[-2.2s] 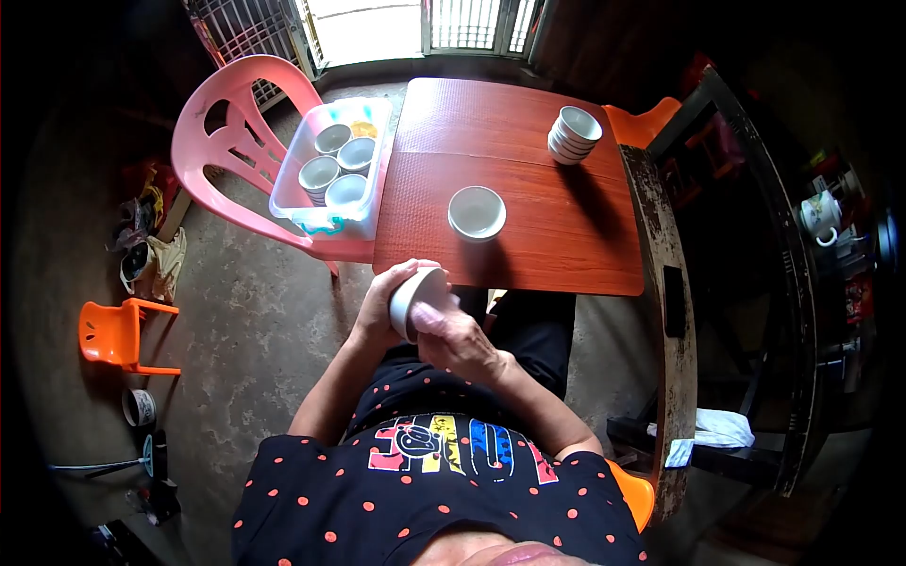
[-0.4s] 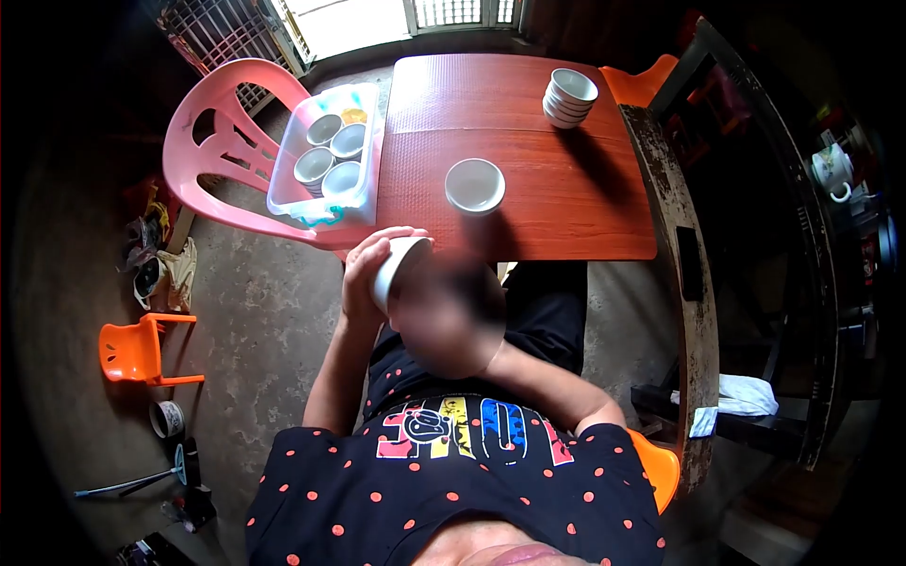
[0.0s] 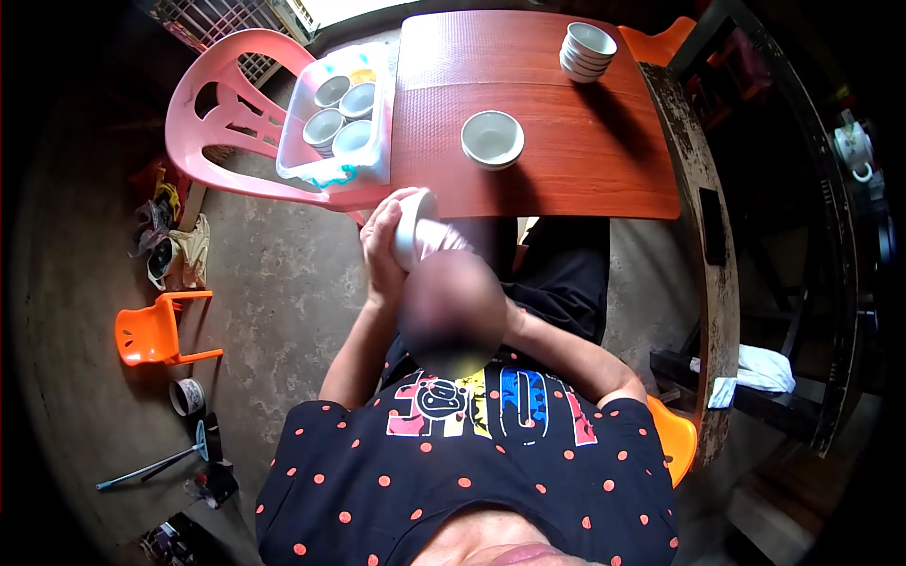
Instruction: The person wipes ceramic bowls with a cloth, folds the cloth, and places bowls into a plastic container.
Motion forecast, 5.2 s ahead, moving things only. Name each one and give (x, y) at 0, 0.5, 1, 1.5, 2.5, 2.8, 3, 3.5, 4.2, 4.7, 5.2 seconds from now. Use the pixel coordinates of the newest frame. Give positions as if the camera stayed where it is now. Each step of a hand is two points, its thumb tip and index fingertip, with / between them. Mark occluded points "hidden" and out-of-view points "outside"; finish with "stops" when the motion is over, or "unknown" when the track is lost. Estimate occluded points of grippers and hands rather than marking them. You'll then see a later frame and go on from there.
white ceramic bowl: (415, 229) (412, 249) (399, 242) (394, 238) (426, 233) (437, 234) (428, 232) (439, 244) (456, 274) (444, 243) (494, 238)
pink cloth: (440, 238) (417, 306) (409, 279) (425, 297) (452, 287) (475, 274) (470, 270) (482, 283) (505, 274) (523, 265) (457, 230)
left hand: (387, 204)/(415, 193) (382, 209)/(419, 204) (370, 195)/(405, 197) (356, 192)/(396, 180) (410, 226)/(424, 188) (461, 300)/(414, 189) (416, 240)/(436, 199) (429, 268)/(438, 207) (476, 318)/(445, 222) (429, 277)/(443, 236) (470, 292)/(480, 277)
right hand: (417, 282)/(414, 276) (408, 327)/(383, 301) (408, 288)/(385, 269) (414, 293)/(389, 287) (432, 289)/(424, 270) (480, 224)/(462, 225) (457, 269)/(444, 281) (475, 281)/(454, 285) (508, 231)/(481, 231) (485, 280)/(483, 251) (509, 197)/(459, 207)

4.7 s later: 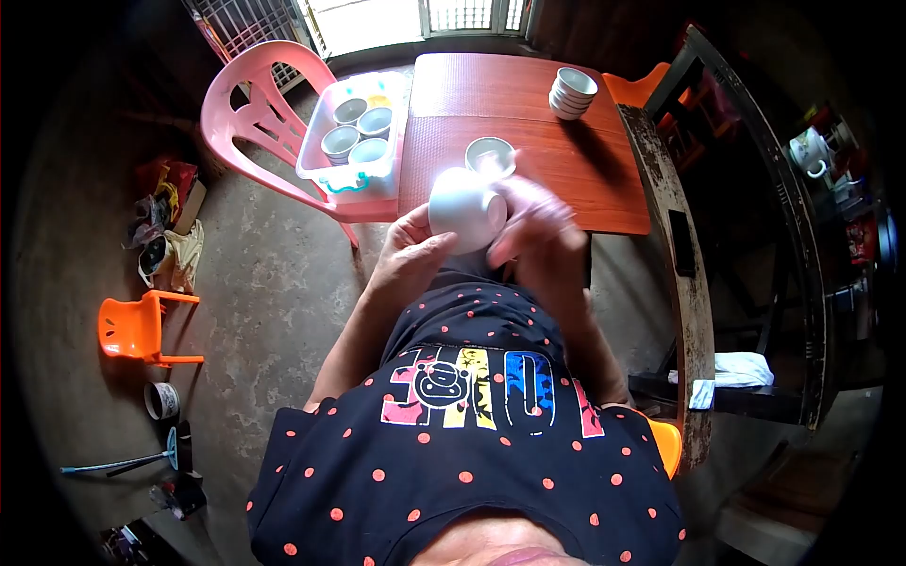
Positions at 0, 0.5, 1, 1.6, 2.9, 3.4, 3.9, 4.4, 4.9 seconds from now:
white ceramic bowl: (466, 209) (501, 218) (508, 214) (481, 245) (465, 204) (464, 204) (459, 243) (510, 251) (558, 234)
pink cloth: (528, 216) (471, 209) (482, 212) (505, 209) (514, 203) (499, 228) (482, 220) (508, 213) (550, 218)
left hand: (453, 234)/(464, 206) (476, 267)/(485, 253) (492, 263)/(499, 243) (471, 247)/(492, 239) (458, 220)/(469, 196) (453, 227)/(468, 203) (472, 267)/(477, 239) (493, 282)/(510, 259) (533, 256)/(548, 249)
right hand: (500, 228)/(499, 206) (512, 186)/(474, 190) (525, 192)/(493, 193) (518, 187)/(481, 189) (493, 220)/(495, 199) (476, 243)/(470, 217) (461, 251)/(450, 230) (503, 194)/(480, 209) (549, 202)/(532, 211)

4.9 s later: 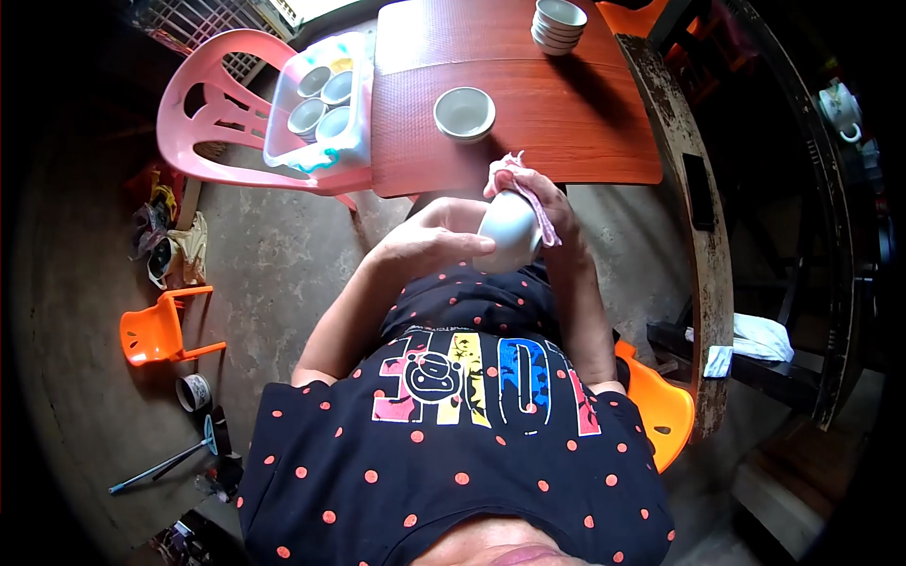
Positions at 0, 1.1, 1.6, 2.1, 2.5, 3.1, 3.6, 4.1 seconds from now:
white ceramic bowl: (508, 233) (484, 141) (364, 87) (305, 76) stops
pink cloth: (521, 191) hidden (550, 188) (559, 227) (560, 227) (558, 225) (554, 158) (551, 129)
left hand: (493, 248)/(520, 231) (465, 182)/(473, 173) (348, 124)/(355, 116) (310, 86)/(313, 87) (314, 94)/(317, 95) (312, 98)/(317, 89) (478, 139)/(475, 121) (469, 130)/(473, 123)
right hand: (518, 171)/(499, 183) (512, 138)/(475, 138) (556, 160)/(527, 163) (569, 194)/(546, 195) (570, 197)/(551, 197) (573, 197)/(559, 199) (589, 150)/(561, 137) (587, 132)/(563, 119)

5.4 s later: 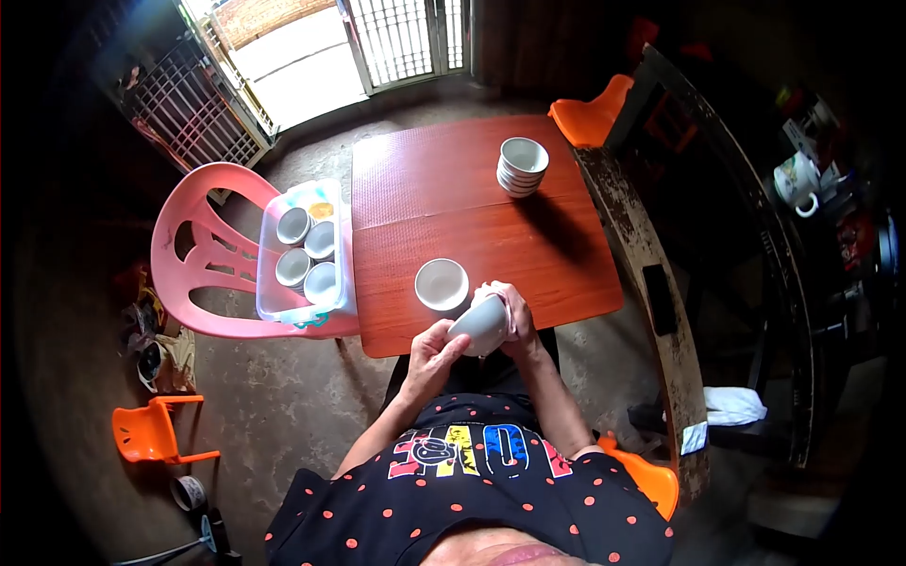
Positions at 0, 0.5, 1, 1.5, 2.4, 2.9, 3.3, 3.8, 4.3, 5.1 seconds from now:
white ceramic bowl: (480, 325) (477, 325) (474, 338) (463, 343) (463, 324) (476, 333) (474, 335) (458, 303) (456, 306) (473, 318)
pink cloth: (498, 306) (506, 301) (475, 311) (437, 320) (458, 305) (489, 326) (488, 328) (477, 309) (480, 312) (496, 293)
left hand: (468, 340)/(471, 336) (463, 335)/(470, 333) (480, 340)/(487, 328) (443, 316)/(466, 313) (470, 331)/(475, 316) (475, 338)/(480, 327) (478, 338)/(483, 328) (425, 294)/(458, 286) (423, 301)/(453, 291) (465, 328)/(470, 311)
right hand: (485, 300)/(476, 299) (484, 302)/(481, 301) (468, 304)/(476, 320) (450, 324)/(438, 313) (462, 301)/(464, 298) (479, 302)/(484, 302) (476, 302)/(481, 303) (473, 326)/(463, 304) (470, 313)/(467, 293) (493, 279)/(478, 288)

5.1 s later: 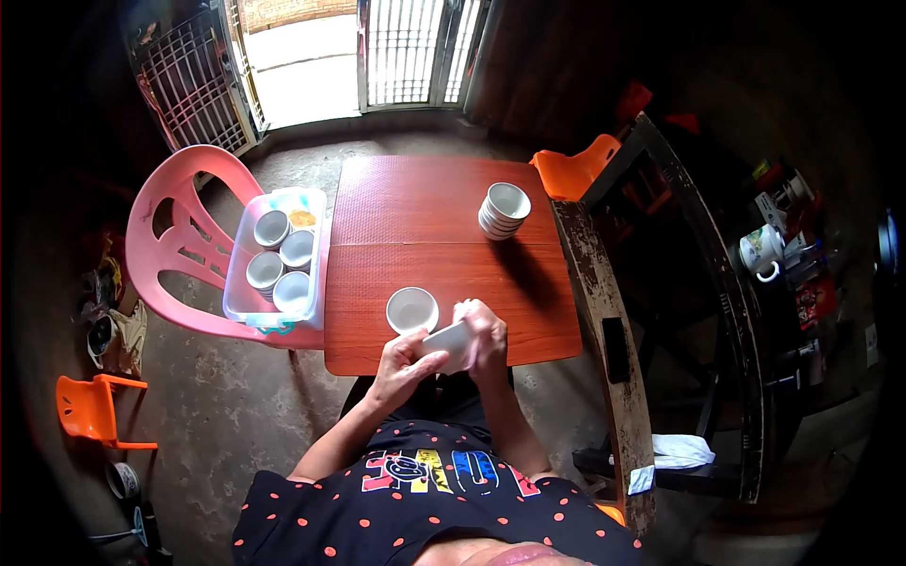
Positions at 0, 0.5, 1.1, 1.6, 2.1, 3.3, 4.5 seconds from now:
white ceramic bowl: (449, 348) (455, 355) (454, 351) (438, 349) (438, 341) (447, 368) (436, 368)
pink cloth: (474, 327) (488, 347) (480, 317) (454, 348) (458, 342) (464, 359) (433, 331)
left hand: (442, 356)/(447, 341) (453, 358)/(452, 353) (427, 331)/(447, 324) (406, 332)/(438, 324) (427, 340)/(440, 322) (426, 366)/(452, 340) (447, 387)/(453, 366)
right hand: (473, 313)/(457, 320) (480, 321)/(469, 331) (494, 307)/(466, 312) (448, 333)/(441, 319) (465, 328)/(455, 311) (460, 335)/(434, 344) (434, 347)/(432, 336)

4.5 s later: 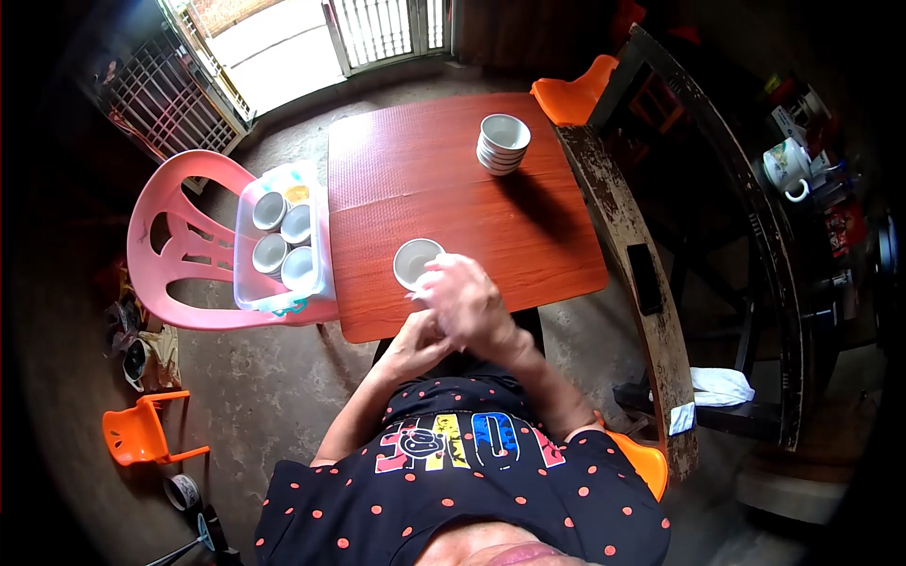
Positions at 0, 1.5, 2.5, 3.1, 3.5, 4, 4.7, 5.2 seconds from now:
white ceramic bowl: (446, 323) (456, 287) (434, 285) (431, 298) (464, 329) (478, 308) (445, 300) (415, 336)
pink cloth: (433, 284) (487, 294) (459, 280) (476, 295) (461, 304) (465, 279) (495, 311) (435, 374)
left hand: (460, 342)/(464, 318) (433, 305)/(451, 282) (437, 310)/(444, 278) (421, 309)/(432, 281) (470, 361)/(472, 347) (480, 354)/(485, 335) (415, 303)/(436, 272) (405, 336)/(406, 309)
right hand: (437, 302)/(433, 290) (484, 290)/(481, 253) (481, 272)/(457, 243) (498, 294)/(476, 288) (457, 300)/(438, 299) (489, 269)/(450, 268) (504, 291)/(482, 272) (439, 361)/(424, 346)

